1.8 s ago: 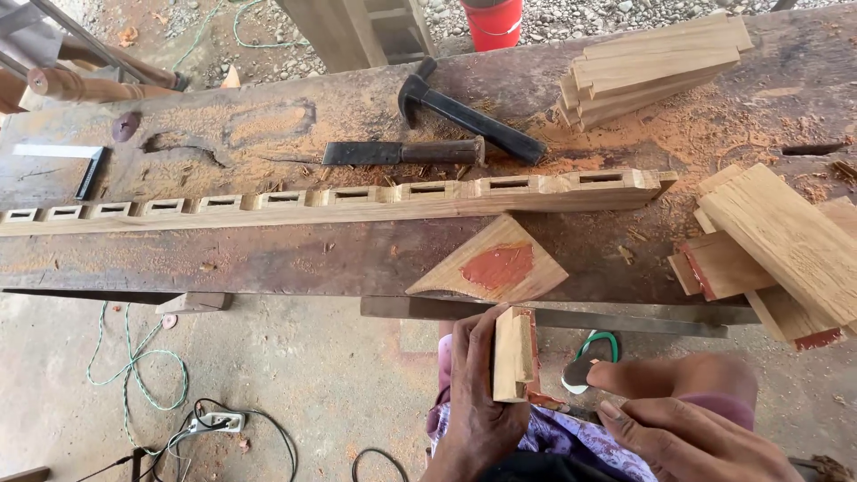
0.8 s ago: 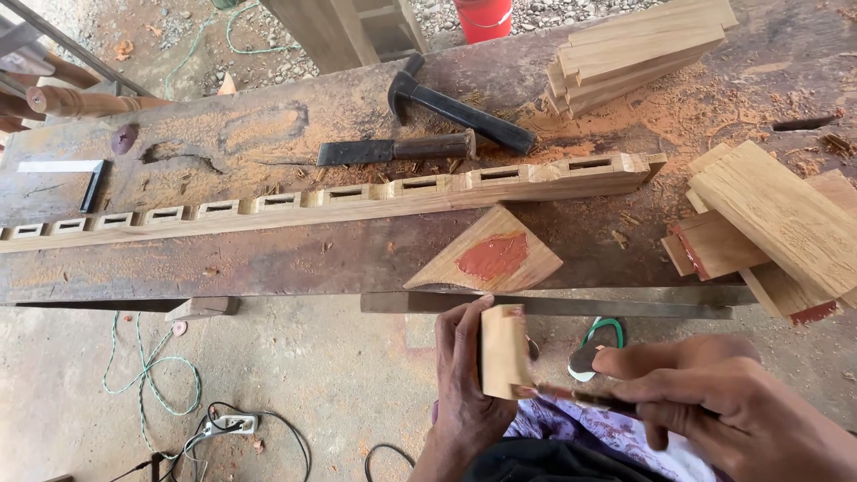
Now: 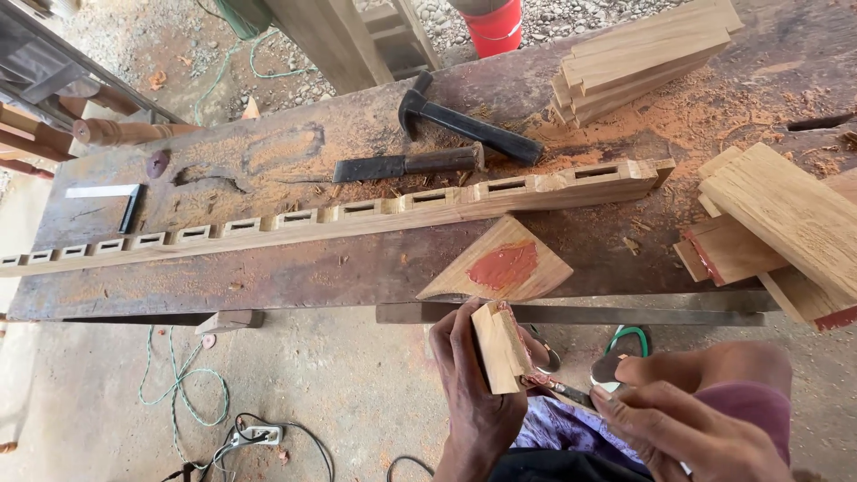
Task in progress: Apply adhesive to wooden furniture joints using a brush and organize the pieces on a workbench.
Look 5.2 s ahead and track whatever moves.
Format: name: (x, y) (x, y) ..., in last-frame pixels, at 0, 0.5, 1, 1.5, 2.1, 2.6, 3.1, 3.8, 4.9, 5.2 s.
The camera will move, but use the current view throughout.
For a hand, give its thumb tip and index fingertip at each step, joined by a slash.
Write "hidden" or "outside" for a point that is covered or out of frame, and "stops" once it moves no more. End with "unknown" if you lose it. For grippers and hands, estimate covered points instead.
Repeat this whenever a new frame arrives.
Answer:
narrow chisel-like glue applicator: (576, 395) (583, 399) (570, 395) (560, 429) (595, 383) (601, 387) (612, 381) (715, 318) outside (805, 410)
wooden slat with tenons: (502, 348) (496, 346) (494, 349) (495, 357) (519, 392) (523, 392) (537, 391) (533, 323) (824, 203) (824, 203)
wooden slat with tenons: (651, 44) (651, 44) (651, 44) (651, 44) (651, 44) (651, 44) (651, 44) (651, 44) (651, 44) (680, 37)
left hand: (528, 348)/(488, 295) (514, 352)/(469, 301) (555, 360)/(473, 296) (534, 369)/(470, 298) (554, 389)/(547, 335) (563, 387)/(558, 333) (579, 390)/(582, 337) (527, 290)/(554, 270) (839, 190)/(806, 145) (652, 92)/(644, 25)
right hand: (645, 433)/(629, 414) (640, 437)/(626, 402) (782, 461)/(766, 442) (725, 453)/(717, 438) (651, 419)/(631, 391) (671, 422)/(643, 401) (679, 417)/(656, 388) (747, 362)/(727, 330) outside (815, 453)/(824, 423)

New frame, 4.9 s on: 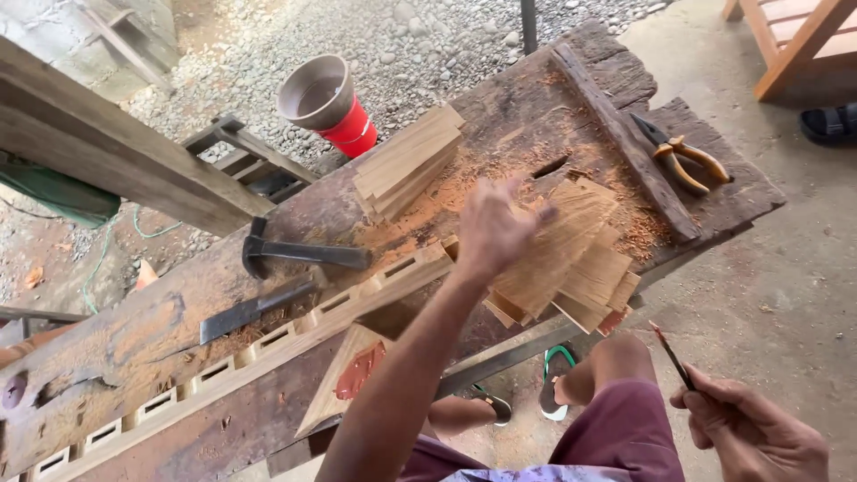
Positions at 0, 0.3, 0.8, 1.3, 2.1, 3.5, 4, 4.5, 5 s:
narrow chisel-like glue applicator: (680, 368) (627, 393) (539, 373) (407, 331) (414, 355) (473, 410) (490, 404) (471, 425) (497, 402)
wooden slat with tenons: (407, 151) (427, 139) (316, 156) (334, 443) (292, 461) (402, 395) (402, 400) (402, 403) (403, 408)
left hand: (556, 220)/(532, 191) (437, 176)/(408, 134) (353, 191)/(338, 153) (349, 436)/(357, 403) (259, 466)/(321, 426) (367, 378)/(407, 353) (369, 384)/(400, 360) stops
right hand: (693, 395)/(690, 372) (647, 429)/(641, 399) (556, 388)/(546, 369) (427, 339)/(410, 327) (425, 362)/(420, 357) (499, 419)/(481, 403) (521, 414)/(504, 401) (509, 433)/(495, 418) (535, 417)/(512, 401)

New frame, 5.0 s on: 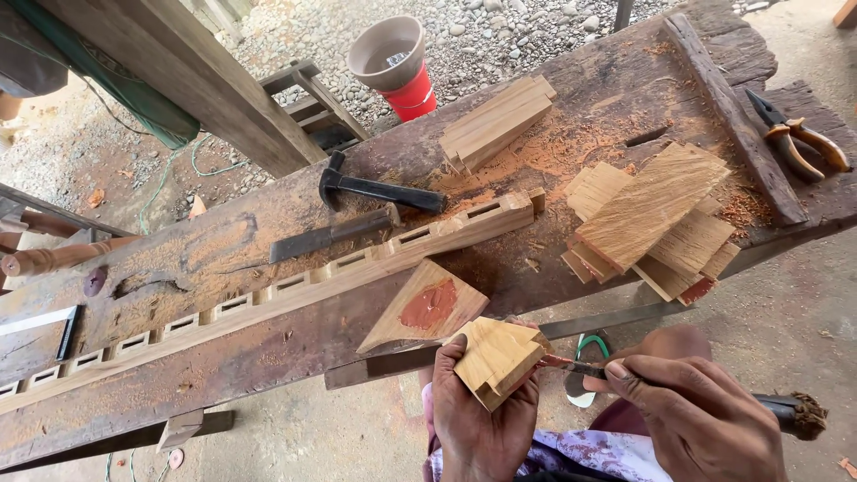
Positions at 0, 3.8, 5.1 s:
narrow chisel-like glue applicator: (593, 371) (623, 385) (545, 406)
wooden slat with tenons: (498, 359) (496, 357) (472, 354)
left hand: (457, 337)/(492, 317) (468, 334)/(514, 316) (432, 344)/(474, 311)
right hand: (632, 391)/(614, 371) (652, 405)/(651, 386) (570, 415)/(565, 397)

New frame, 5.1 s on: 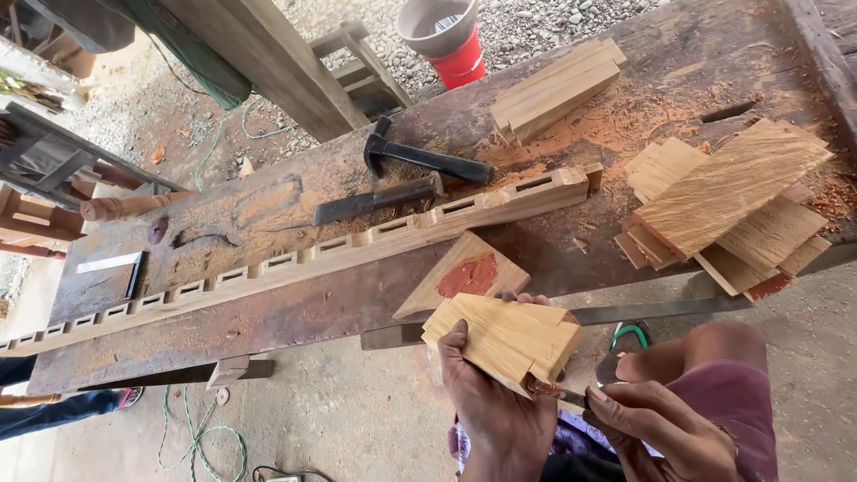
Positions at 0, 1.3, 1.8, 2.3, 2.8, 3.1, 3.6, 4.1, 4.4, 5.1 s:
narrow chisel-like glue applicator: (576, 399) (493, 305) (557, 390) (538, 401) (550, 409) (549, 402) (568, 369) (571, 379) (577, 380) (548, 421)
wooden slat with tenons: (502, 341) (457, 371) (445, 359) (463, 364) (466, 364) (471, 365) (476, 366) (474, 377) (473, 372) (460, 361)
left hand: (461, 328)/(506, 297) (436, 359)/(453, 336) (419, 357)/(449, 330) (432, 360)/(460, 326) (431, 358)/(461, 319) (438, 362)/(474, 330) (442, 355)/(476, 326) (449, 359)/(487, 329) (446, 357)/(476, 325) (430, 359)/(459, 314)
right hand: (602, 411)/(599, 392) (510, 313)/(499, 305) (577, 412)/(563, 389) (563, 417)/(556, 399) (576, 413)/(575, 401) (581, 418)/(571, 401) (608, 398)/(589, 371) (601, 401)/(592, 380) (606, 397)/(604, 382) (589, 440)/(576, 420)

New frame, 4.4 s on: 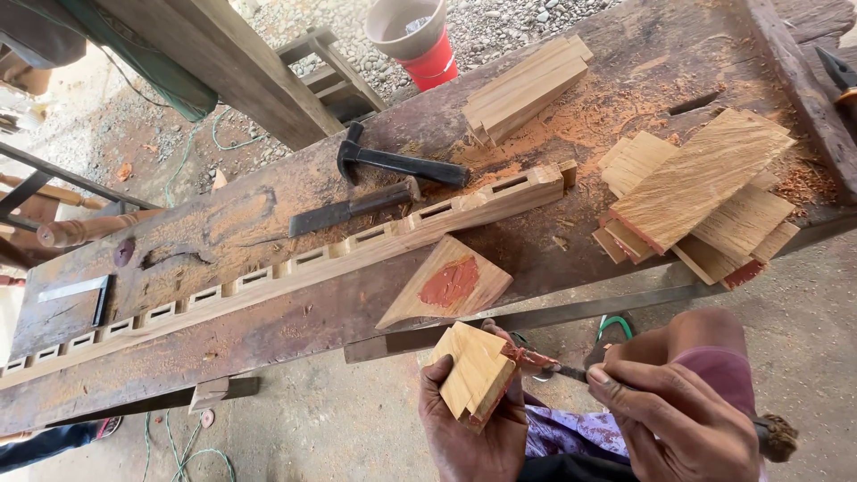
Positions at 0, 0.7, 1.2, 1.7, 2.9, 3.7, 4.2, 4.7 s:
narrow chisel-like glue applicator: (576, 374) (549, 418) (546, 437) (539, 432) (546, 434) (564, 401) (577, 390) (569, 398)
wooden slat with tenons: (471, 372) (458, 361) (445, 360) (441, 362) (458, 369) (472, 380) stops
left hand: (444, 358)/(473, 324) (428, 361)/(455, 314) (418, 367)/(444, 319) (415, 372)/(449, 318) (423, 373)/(456, 321) (437, 375)/(471, 330) (442, 375)/(481, 332) (441, 372)/(482, 330)
right hand: (605, 389)/(602, 373) (591, 434)/(577, 415) (580, 461)/(564, 434) (578, 467)/(561, 439) (583, 461)/(566, 435) (602, 419)/(591, 405) (606, 403)/(610, 390) (607, 425)/(596, 404)

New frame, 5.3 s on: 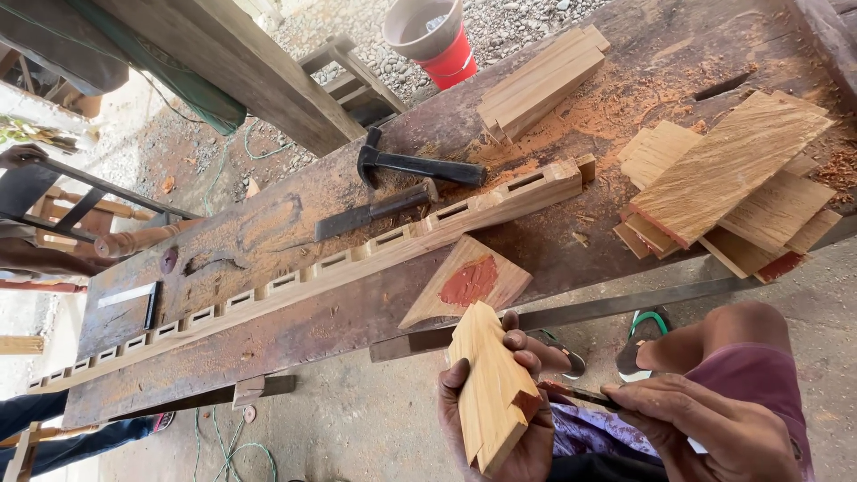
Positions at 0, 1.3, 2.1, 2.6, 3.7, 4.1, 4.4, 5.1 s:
narrow chisel-like glue applicator: (597, 398) (635, 359) (509, 291) (497, 291) (552, 365) (567, 382) (569, 380) (574, 395)
wooden slat with tenons: (490, 386) (520, 380) (457, 386) (478, 383) (506, 367) (517, 373) (516, 374) (512, 383)
left hand: (456, 364)/(505, 319) (506, 408)/(501, 329) (481, 382)/(473, 356) (500, 380)/(468, 333) (530, 380)/(526, 357) (543, 391)/(535, 365) (542, 390)/(536, 362) (529, 397)/(518, 343)
right hand: (641, 418)/(624, 390) (604, 377)/(581, 357) (519, 294)/(521, 297) (510, 297)/(505, 291) (574, 390)/(555, 376) (591, 403)/(562, 387) (597, 404)/(565, 378) (616, 409)/(587, 386)

